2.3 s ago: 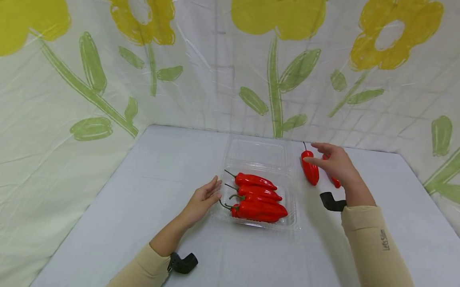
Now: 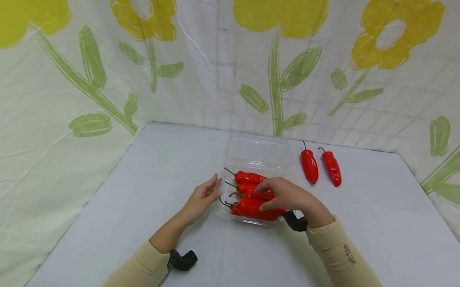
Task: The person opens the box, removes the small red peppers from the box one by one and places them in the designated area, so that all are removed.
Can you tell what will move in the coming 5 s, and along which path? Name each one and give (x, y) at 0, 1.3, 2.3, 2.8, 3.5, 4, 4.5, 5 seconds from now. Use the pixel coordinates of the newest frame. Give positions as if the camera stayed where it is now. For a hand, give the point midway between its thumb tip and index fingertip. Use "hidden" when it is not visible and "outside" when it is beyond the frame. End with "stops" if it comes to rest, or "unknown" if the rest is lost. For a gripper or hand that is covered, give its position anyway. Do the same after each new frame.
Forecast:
small red pepper: (257, 209) (257, 209) (256, 195) (258, 192) (263, 180) (270, 173) (283, 167) (298, 163)
right hand: (253, 203) (255, 209) (252, 193) (256, 188) (260, 179) (266, 172) (281, 164) (300, 158)

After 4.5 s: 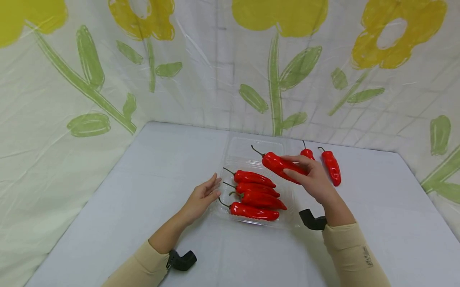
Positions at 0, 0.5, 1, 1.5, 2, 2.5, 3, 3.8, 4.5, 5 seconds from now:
small red pepper: (282, 167) (298, 162) (315, 159) (331, 158) (348, 160) (359, 160) (357, 163) (352, 167) stops
right hand: (280, 164) (299, 158) (317, 155) (336, 152) (350, 153) (360, 154) (358, 158) (355, 164) stops

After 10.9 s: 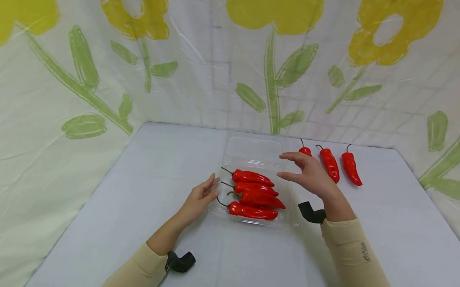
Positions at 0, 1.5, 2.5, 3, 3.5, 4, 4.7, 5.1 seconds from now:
small red pepper: (260, 199) (260, 199) (260, 199) (259, 199) (259, 199) (259, 200) (255, 191) (260, 183)
right hand: (277, 166) (258, 185) (257, 198) (259, 201) (259, 201) (256, 202) (253, 194) (259, 185)

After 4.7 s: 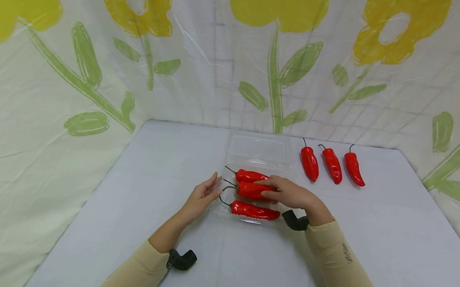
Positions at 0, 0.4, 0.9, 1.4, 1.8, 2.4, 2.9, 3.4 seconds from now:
small red pepper: (257, 191) (262, 182) (275, 171) (289, 168) (290, 172) (299, 165) (316, 162) (328, 162)
right hand: (255, 194) (261, 184) (274, 173) (289, 170) (289, 172) (300, 165) (317, 162) (328, 158)

